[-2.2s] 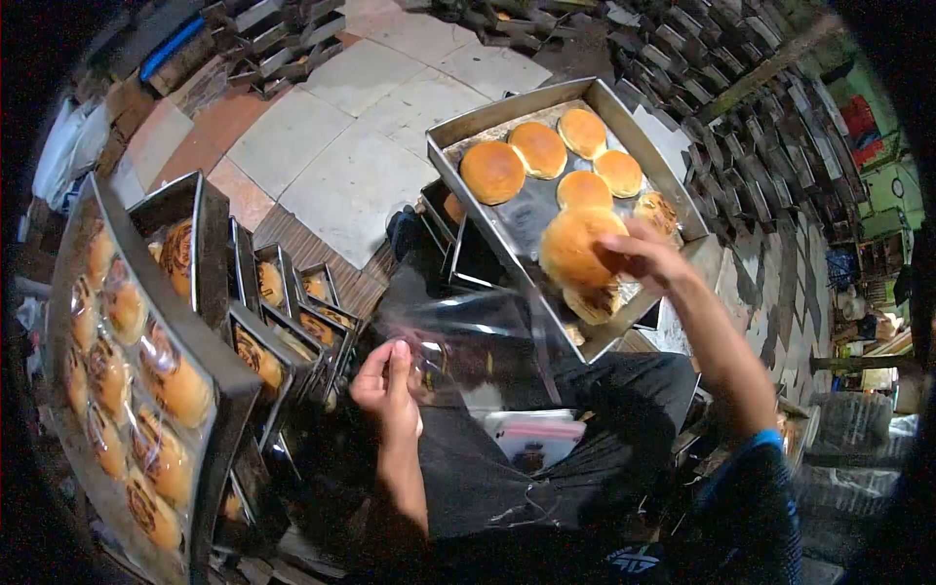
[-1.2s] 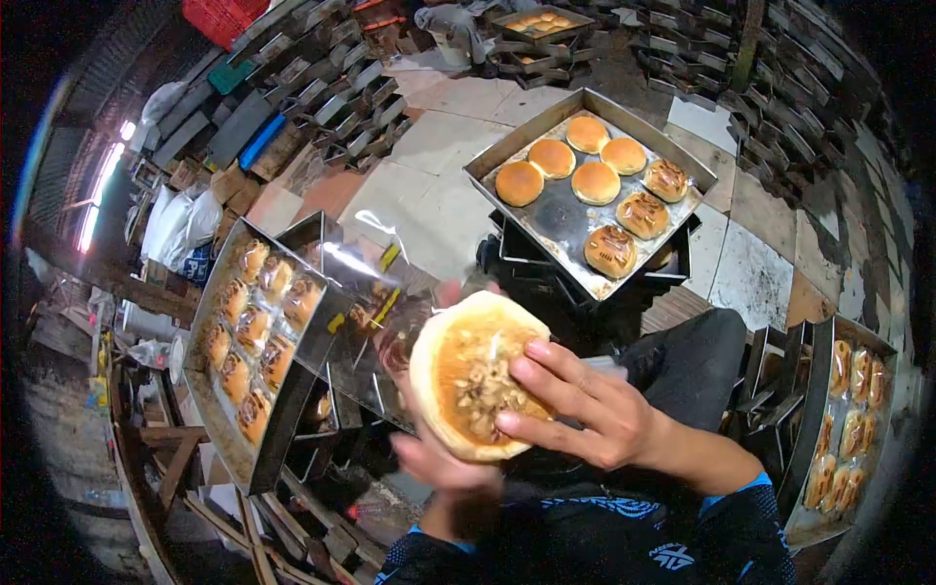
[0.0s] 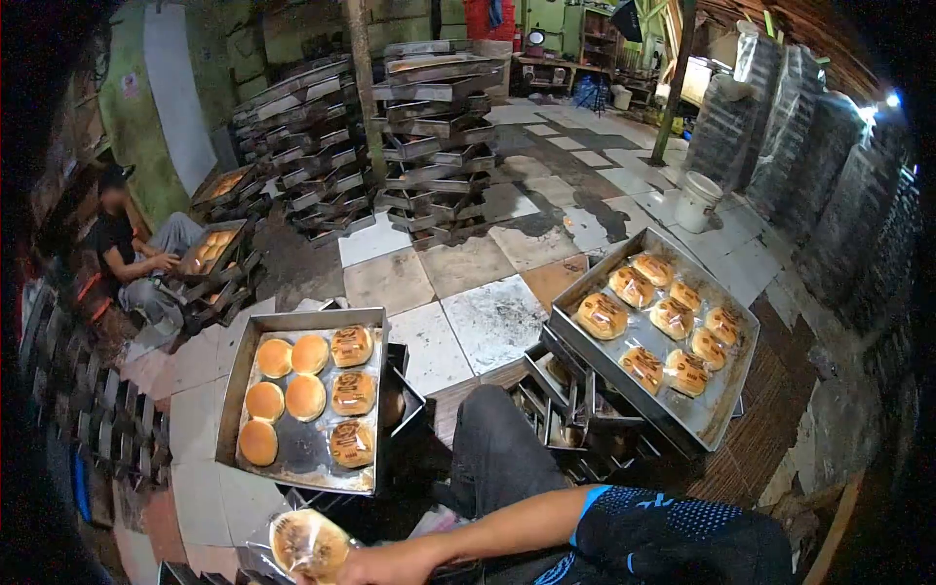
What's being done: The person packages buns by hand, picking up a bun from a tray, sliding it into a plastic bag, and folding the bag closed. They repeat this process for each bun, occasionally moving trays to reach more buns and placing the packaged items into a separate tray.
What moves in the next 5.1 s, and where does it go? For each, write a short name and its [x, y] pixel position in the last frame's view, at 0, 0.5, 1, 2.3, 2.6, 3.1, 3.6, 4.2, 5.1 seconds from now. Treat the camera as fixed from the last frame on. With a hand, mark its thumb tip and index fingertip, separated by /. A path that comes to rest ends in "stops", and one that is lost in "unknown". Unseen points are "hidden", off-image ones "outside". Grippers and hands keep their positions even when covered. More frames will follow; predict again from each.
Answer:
round golden bun: [309, 546] [309, 567] outside outside outside [297, 439] stops
round golden bun: [265, 401] [265, 401] [265, 401] [265, 401] [265, 401] [265, 401] [265, 401] [265, 401] [284, 380]
clear printed plastic bag: [297, 544] [309, 567] hidden outside outside [297, 439] stops
clear printed plastic bag: hidden hidden hidden hidden hidden hidden [414, 549] [348, 537] [296, 537]
left hand: [289, 577]/[289, 543] outside/[291, 555] outside/[349, 565] outside outside [371, 549]/[357, 542] [410, 548]/[410, 551] [326, 543]/[323, 539] [277, 556]/[280, 555]
right hand: outside outside [355, 567]/[345, 561] [387, 570]/[406, 574] outside [307, 434]/[314, 434] [426, 536]/[420, 527] [353, 496]/[348, 491] [270, 360]/[274, 368]

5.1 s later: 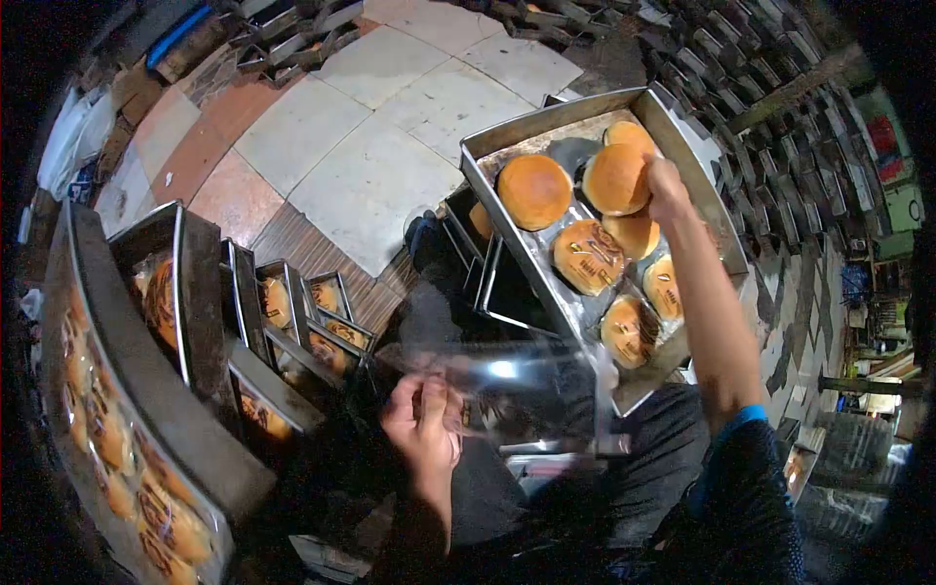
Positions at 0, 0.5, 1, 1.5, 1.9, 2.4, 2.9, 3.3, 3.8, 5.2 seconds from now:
round golden bun: [619, 178] [604, 454] [590, 512] [499, 496] [490, 461] [546, 514] [464, 454] [460, 416] [449, 473] [590, 155]
clear printed plastic bag: [505, 392] [496, 394] [497, 426] [448, 413] [459, 410] [517, 475] [452, 443] [450, 401] [435, 458] [590, 155]
left hand: [432, 381]/[433, 376] [475, 433]/[471, 426] [511, 551]/[509, 499] outside/[539, 527] [490, 538]/[539, 481] [510, 549]/[508, 517] [429, 508]/[427, 513] [404, 475]/[406, 477] [416, 519]/[418, 516] [506, 427]/[506, 425]
right hand: [642, 152]/[627, 157] [656, 465]/[631, 429] [629, 569]/[638, 532] outside outside [622, 551]/[629, 544] [546, 491]/[551, 488] [544, 423]/[547, 439] [503, 524]/[499, 499] [666, 467]/[666, 460]

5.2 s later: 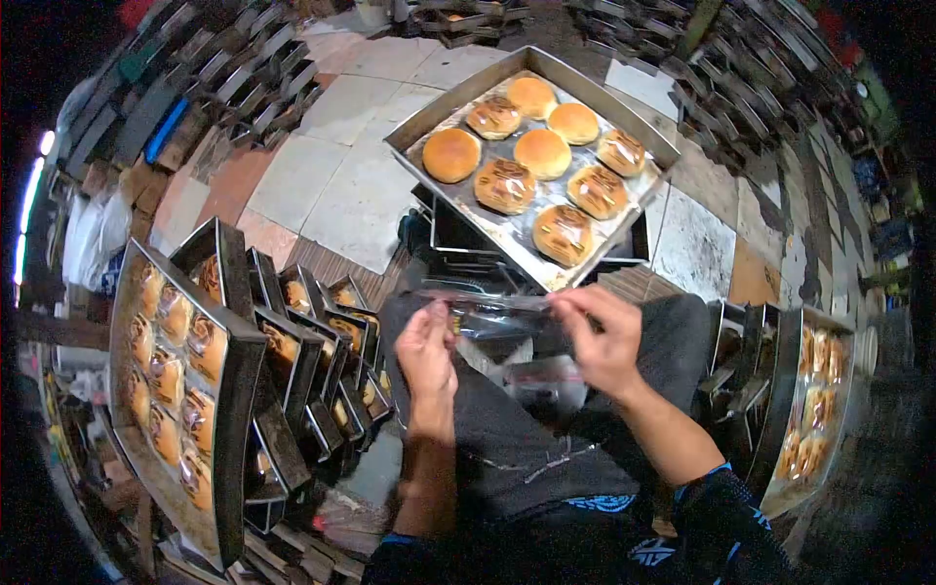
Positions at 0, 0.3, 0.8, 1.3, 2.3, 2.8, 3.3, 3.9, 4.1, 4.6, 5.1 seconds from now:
round bun with dark underside: [450, 155] [443, 155] [473, 145] [483, 362] [485, 402] [595, 402] [653, 413] [796, 470] [798, 440] [802, 413] [802, 413]
bun in printed wrapper: hidden hidden hidden hidden hidden [811, 410] [811, 410] [811, 410] [811, 410] [811, 410] [871, 402]
clear printed plastic bag: [497, 319] [427, 290] [422, 283] [407, 311] [349, 357] [547, 330] [619, 382] [525, 327] [511, 319] [504, 322] [501, 329]
left hand: [438, 310]/[441, 311] [369, 309]/[379, 311] [366, 301]/[376, 299] [387, 355]/[434, 293] [439, 460]/[455, 348] [529, 422]/[561, 345] [604, 350]/[597, 344] [522, 298]/[527, 308] [498, 284]/[506, 307] [499, 282]/[503, 293] [489, 297]/[492, 291]
right hand: [562, 301]/[556, 293] [442, 150]/[462, 142] [462, 146]/[472, 132] [525, 403]/[505, 382] [533, 458]/[538, 420] [614, 449]/[649, 388] [712, 427]/[692, 393] [821, 478]/[824, 462] [823, 445]/[824, 436] [822, 441]/[822, 438] [876, 410]/[878, 408]

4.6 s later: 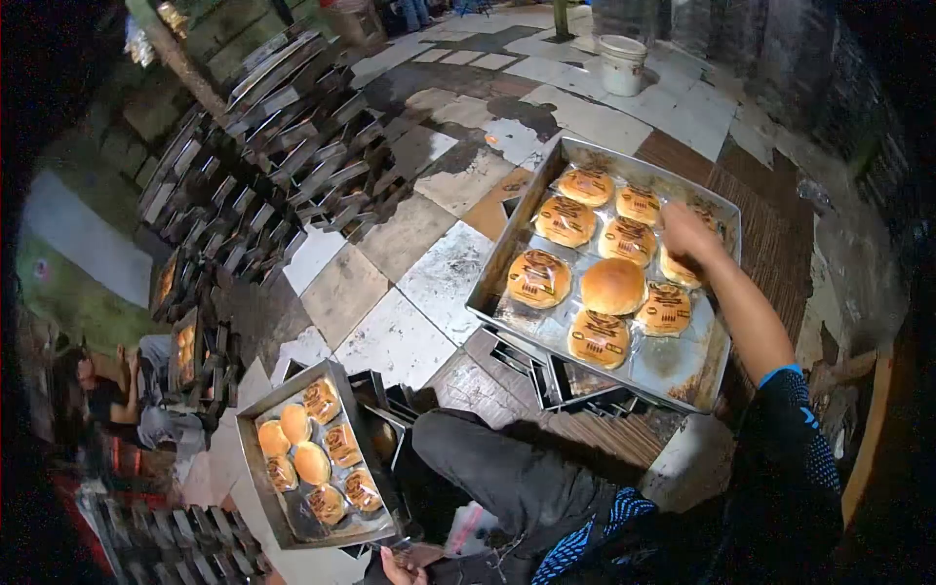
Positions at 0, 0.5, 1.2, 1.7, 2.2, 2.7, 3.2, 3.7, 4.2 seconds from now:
bun in printed wrapper: [627, 241] [621, 188] [304, 493] [296, 513] stops
square metal baking tray: [611, 271] [611, 271] [611, 271] [615, 282] [641, 284] [764, 316] [746, 376] [714, 396] [708, 413]
clear printed plastic bag: [412, 550] [410, 560] outside [437, 584] [422, 544] [424, 553] [422, 572] [420, 584] hidden
left hand: [380, 547]/[394, 541] [383, 561]/[385, 552] outside [389, 580]/[390, 576] [389, 541]/[392, 529] [386, 547]/[385, 536] [389, 561]/[393, 546] [387, 560]/[402, 550] [363, 580]/[366, 571]
right hand: [671, 229]/[669, 226] [639, 172]/[638, 164] [287, 496]/[286, 491] [654, 264]/[667, 215] [749, 343]/[754, 323] [794, 400]/[790, 398] [749, 406]/[744, 412] [692, 433]/[687, 438] [597, 468]/[602, 468]

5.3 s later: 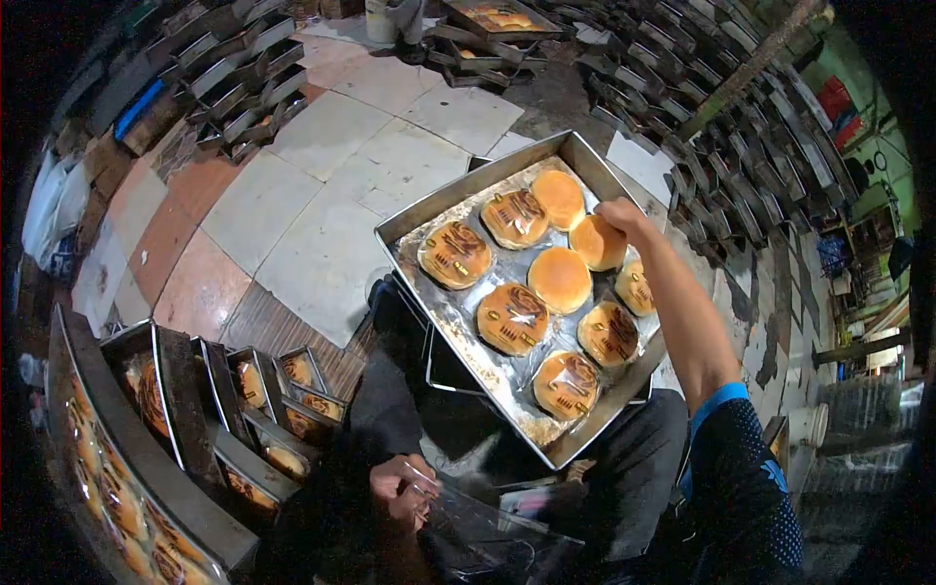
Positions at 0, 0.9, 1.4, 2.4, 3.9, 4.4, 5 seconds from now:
round golden bun: [597, 241] [584, 500] [553, 571] [430, 509] [451, 541] [575, 283] [612, 237]
clear printed plastic bag: [490, 538] [480, 470] [436, 500] [430, 504] [450, 538] [574, 282] [612, 237]
left hand: [415, 479]/[422, 484] [465, 493]/[462, 483] outside/[595, 578] [406, 574]/[476, 533] outside/[415, 584] [518, 514]/[512, 510] [574, 519]/[568, 502]
right hand: [599, 206]/[606, 222] [633, 533]/[608, 504] outside outside [519, 537]/[520, 535] [632, 301]/[633, 295] [607, 512]/[608, 506]

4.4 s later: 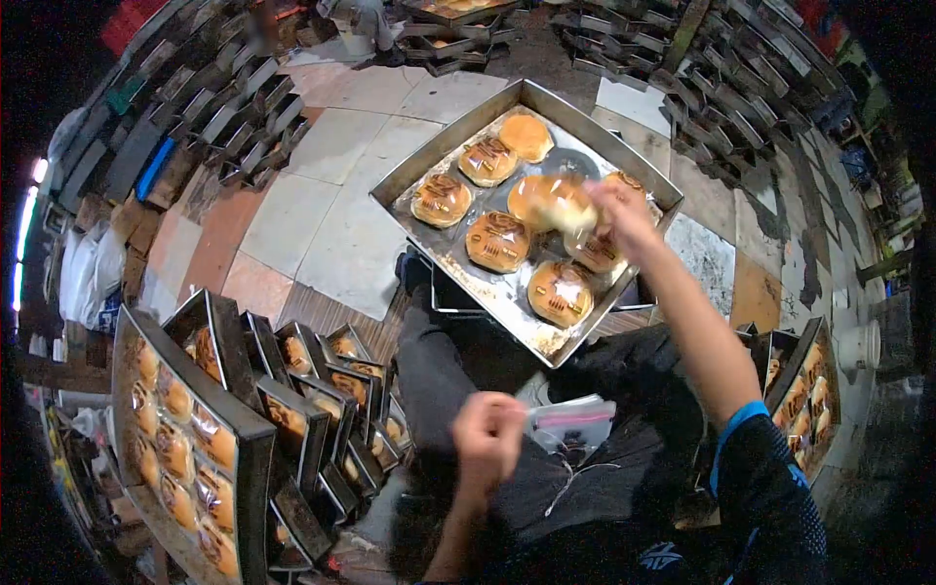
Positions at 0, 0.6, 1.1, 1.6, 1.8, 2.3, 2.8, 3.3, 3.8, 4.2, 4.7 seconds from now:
round golden bun: [556, 205] [582, 158] stops
round golden bun: [524, 202] [524, 202] [524, 202] [546, 204] [569, 310] [545, 486] [455, 414] [488, 394] [520, 434] [478, 425] [442, 387]
clear printed plastic bag: [556, 205] [582, 158] stops
clear printed plastic bag: hidden [592, 408] [459, 358] [460, 358] [480, 356] [483, 490] [477, 453] [498, 428] [526, 448] [481, 445] [434, 387]
left hand: [515, 410]/[509, 406] [585, 424]/[577, 407] [416, 365]/[418, 366] [404, 357]/[415, 356] [431, 354]/[438, 353] outside/[478, 447] [403, 460]/[456, 390] [435, 416]/[476, 368] [487, 454]/[485, 404] [427, 468]/[417, 465] [400, 413]/[399, 413]
right hand: [589, 195]/[598, 195] [616, 410]/[614, 404] [547, 246]/[557, 235] [536, 201]/[548, 186] [600, 304]/[586, 291] [587, 534]/[569, 539] [566, 537]/[551, 528] [537, 518]/[539, 508] [554, 457]/[558, 447] [525, 417]/[527, 411] [466, 356]/[472, 367]

